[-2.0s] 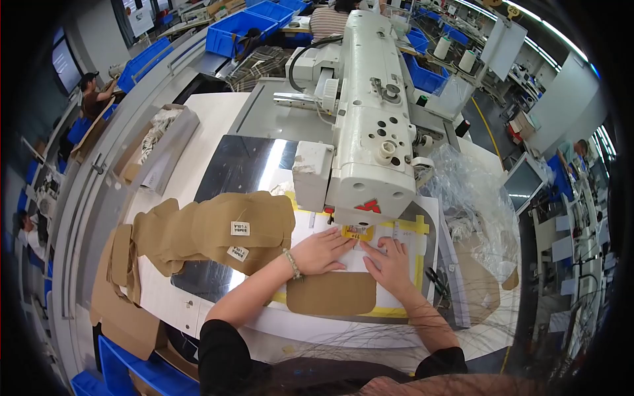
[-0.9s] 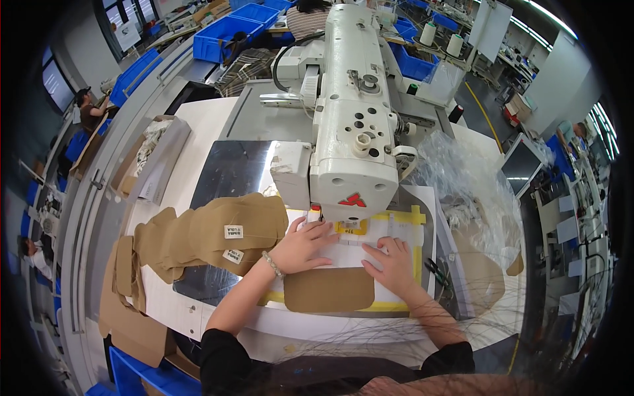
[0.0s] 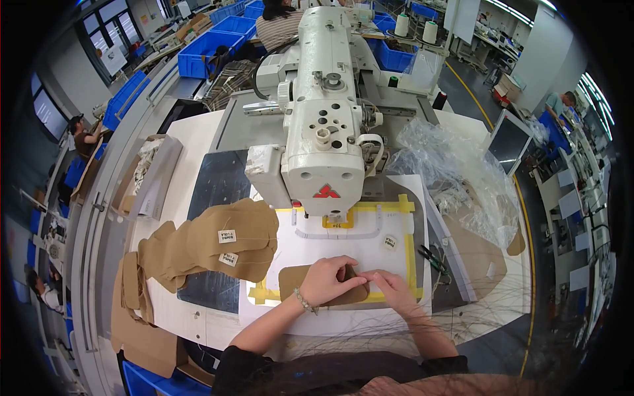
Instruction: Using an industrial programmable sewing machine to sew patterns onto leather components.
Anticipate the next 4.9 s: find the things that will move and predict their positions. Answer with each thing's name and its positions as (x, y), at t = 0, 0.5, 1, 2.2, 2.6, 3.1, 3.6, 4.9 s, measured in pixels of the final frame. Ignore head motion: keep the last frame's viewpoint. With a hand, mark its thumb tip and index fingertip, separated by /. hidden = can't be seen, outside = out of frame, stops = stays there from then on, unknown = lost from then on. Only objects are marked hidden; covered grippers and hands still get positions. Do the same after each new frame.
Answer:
tan rounded leather panel: (323, 285) (323, 287) (323, 287) (324, 286) (325, 285) (336, 279) (334, 260) (335, 219)
left hand: (358, 281)/(355, 267) (356, 274)/(355, 265) (355, 274)/(356, 261) (347, 269)/(350, 259) (344, 271)/(349, 258) (315, 292)/(319, 261) (297, 262)/(307, 253) (300, 212)/(301, 209)
right hand: (373, 277)/(361, 276) (374, 274)/(360, 274) (372, 277)/(360, 276) (357, 287)/(352, 277) (357, 285)/(358, 272) (377, 266)/(381, 265) (377, 254)/(369, 245) (378, 206)/(370, 200)

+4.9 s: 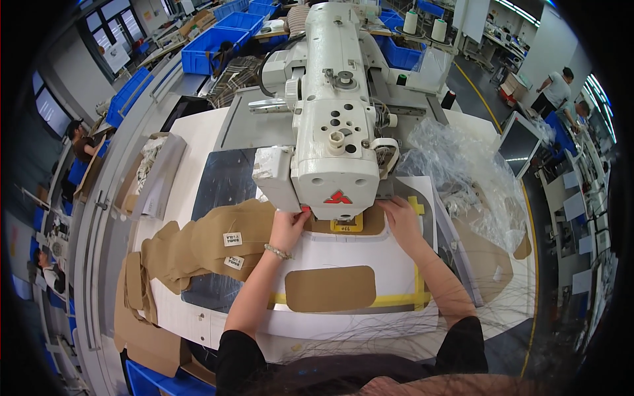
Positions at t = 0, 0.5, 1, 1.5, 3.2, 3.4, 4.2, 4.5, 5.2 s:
left hand: (307, 213)/(308, 209) (307, 213)/(306, 209) (308, 213)/(306, 204) (307, 210)/(305, 206) (315, 241)/(313, 221) (319, 253)/(316, 229) stops
right hand: (387, 208)/(380, 201) (380, 225)/(374, 223) (378, 228)/(374, 222) (376, 222)/(376, 223) (383, 248)/(380, 232) (384, 247)/(384, 230) (389, 249)/(387, 234) (384, 250)/(382, 234) (385, 252)/(381, 236)

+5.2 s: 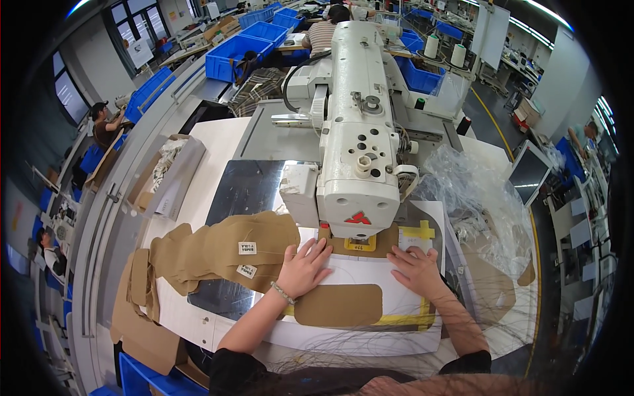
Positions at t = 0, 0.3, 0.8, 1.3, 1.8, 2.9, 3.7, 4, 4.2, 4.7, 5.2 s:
small white printed label: hidden hidden (409, 257) (375, 244) hidden (359, 241) (357, 241) hidden hidden hidden hidden
left hand: (329, 270)/(328, 248) (330, 270)/(329, 247) (329, 268)/(329, 247) (329, 268)/(328, 247) (343, 271)/(352, 246) (336, 262)/(341, 244) (332, 261)/(336, 244) (330, 259)/(332, 241) (332, 258)/(334, 240) (342, 261)/(351, 240) (340, 259)/(347, 242)
right hand: (395, 273)/(392, 257) (396, 274)/(394, 256) (407, 272)/(415, 257) (383, 254)/(383, 246) (361, 249)/(360, 245) (370, 253)/(364, 247) (370, 254)/(363, 246) (373, 248)/(365, 239) (373, 250)/(365, 239) (371, 262)/(366, 244) (357, 268)/(354, 248)

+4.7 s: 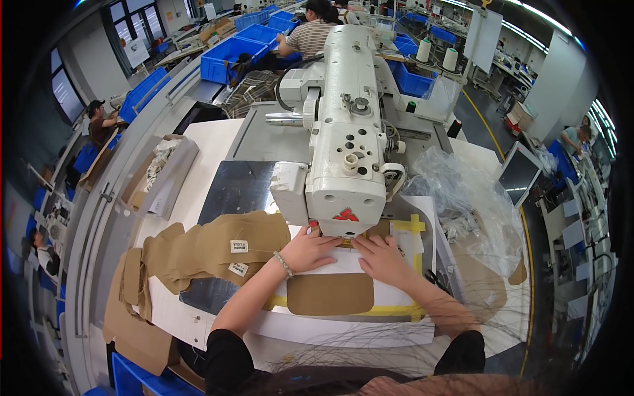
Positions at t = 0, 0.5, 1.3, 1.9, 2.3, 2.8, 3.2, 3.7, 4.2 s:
tan rounded leather panel: (351, 235) (351, 235) (351, 235) (351, 235) (344, 241) (351, 240) (346, 265) (269, 258) (245, 248)
small white printed label: hidden hidden hidden hidden (339, 237) (345, 237) (342, 263) (273, 256) (249, 253)
black and green thread snips: (437, 281) (437, 281) (430, 282) (440, 267) (401, 241) (369, 242) (378, 268) (333, 251) (342, 256)
left hand: (332, 261)/(341, 240) (330, 259)/(337, 241) (331, 253)/(339, 239) (323, 250)/(329, 235) (309, 241)/(305, 228) (319, 231)/(313, 226) (314, 265)/(315, 259) (245, 266)/(244, 260) (220, 252)/(220, 245)
right hand: (361, 262)/(355, 244) (347, 267)/(344, 248) (426, 290)/(433, 278) (440, 278)/(442, 271) (393, 244)/(394, 239) (368, 246)/(373, 239) (373, 271)/(375, 260) (335, 260)/(333, 243) (347, 261)/(346, 244)

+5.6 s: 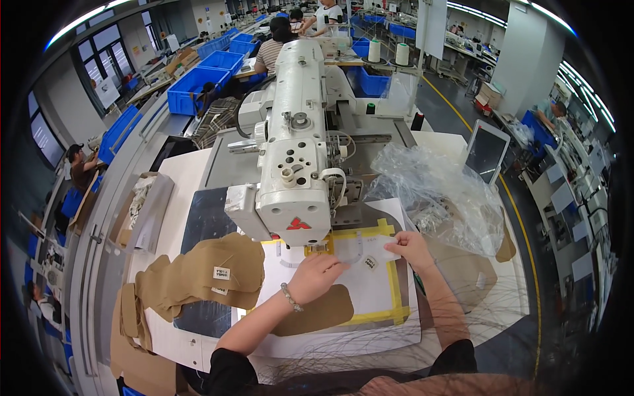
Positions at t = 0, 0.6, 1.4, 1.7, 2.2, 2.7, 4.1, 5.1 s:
tan rounded leather panel: (315, 310) (315, 310) (315, 310) (315, 310) (315, 310) (315, 310) (313, 312) (321, 267)
left hand: (337, 274)/(347, 265) (325, 277)/(332, 270) (317, 282)/(322, 258) (318, 282)/(322, 258) (319, 283)/(322, 258) (319, 281)/(322, 257) (313, 307)/(318, 296) (289, 268)/(296, 261)
right hand: (386, 247)/(390, 248) (379, 241)/(382, 234) (335, 277)/(331, 261) (337, 277)/(332, 261) unknown

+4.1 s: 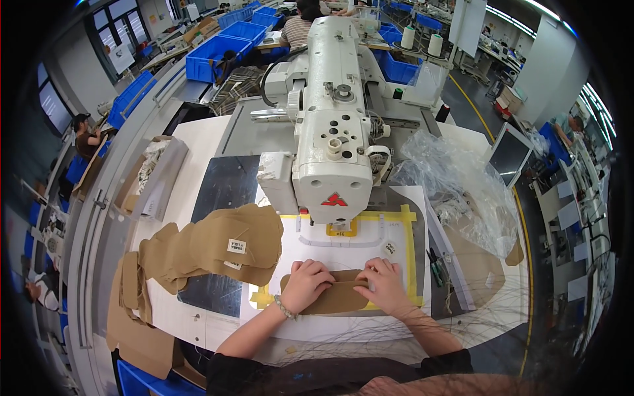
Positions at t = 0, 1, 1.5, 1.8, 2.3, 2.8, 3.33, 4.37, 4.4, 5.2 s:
tan rounded leather panel: (330, 293) (341, 247) (339, 228) stops
left hand: (327, 287)/(334, 277) (307, 245)/(315, 238) (305, 222)/(307, 217) (307, 222)/(307, 217) (306, 223)/(307, 217) (307, 244)/(306, 226) (313, 257)/(310, 235) (311, 258)/(309, 236) (310, 257)/(308, 235) (315, 261)/(318, 244)
right hand: (359, 288)/(361, 278) (376, 249)/(367, 240) (375, 224)/(368, 215) (375, 225)/(369, 216) (375, 226)/(368, 217) (378, 248)/(376, 234) (377, 257)/(377, 241) (381, 256)/(380, 240) (387, 253)/(387, 238) (385, 255)/(391, 247)

